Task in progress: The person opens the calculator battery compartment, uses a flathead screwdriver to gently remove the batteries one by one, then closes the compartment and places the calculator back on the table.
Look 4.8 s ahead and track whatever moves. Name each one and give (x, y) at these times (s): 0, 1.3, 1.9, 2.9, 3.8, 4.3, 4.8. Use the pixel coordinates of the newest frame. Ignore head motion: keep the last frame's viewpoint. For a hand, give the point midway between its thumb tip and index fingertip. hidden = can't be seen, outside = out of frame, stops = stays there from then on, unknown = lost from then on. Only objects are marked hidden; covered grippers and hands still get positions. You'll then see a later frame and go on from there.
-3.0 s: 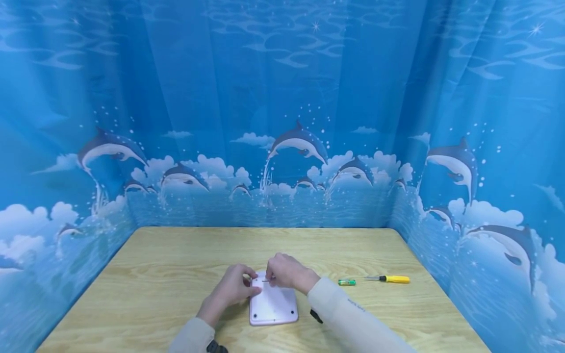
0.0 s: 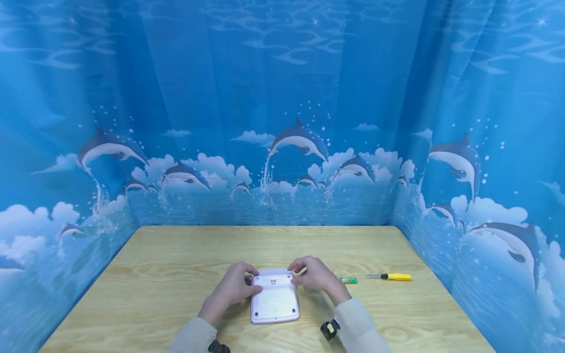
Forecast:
white and pink calculator: (275, 296) (275, 296) (273, 295) (274, 288) (273, 280) (272, 275) (273, 272)
white battery cover: (274, 279) (274, 279) (273, 278) (279, 273) (282, 269) hidden hidden
left hand: (260, 283) (258, 280) (256, 291) (260, 275) (266, 267) (271, 266) (272, 267)

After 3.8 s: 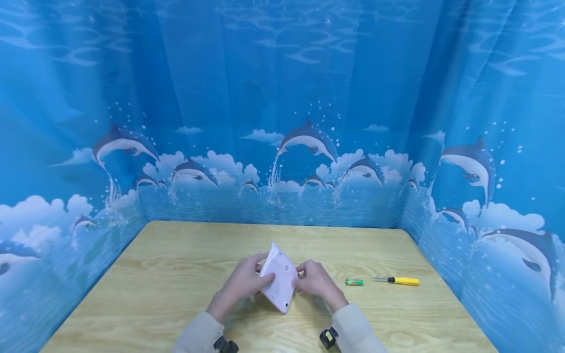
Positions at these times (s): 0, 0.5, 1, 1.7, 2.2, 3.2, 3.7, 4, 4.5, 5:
white and pink calculator: (279, 278) (278, 274) (279, 271) (286, 268) (290, 272) (284, 278) (280, 281) (279, 282) stops
left hand: (272, 266) (277, 264) (279, 266) (285, 269) (287, 279) (266, 270) (260, 270) stops
right hand: (293, 280) (289, 286) (290, 275) (293, 253) (299, 256) (299, 260) (297, 261) (296, 262) stops

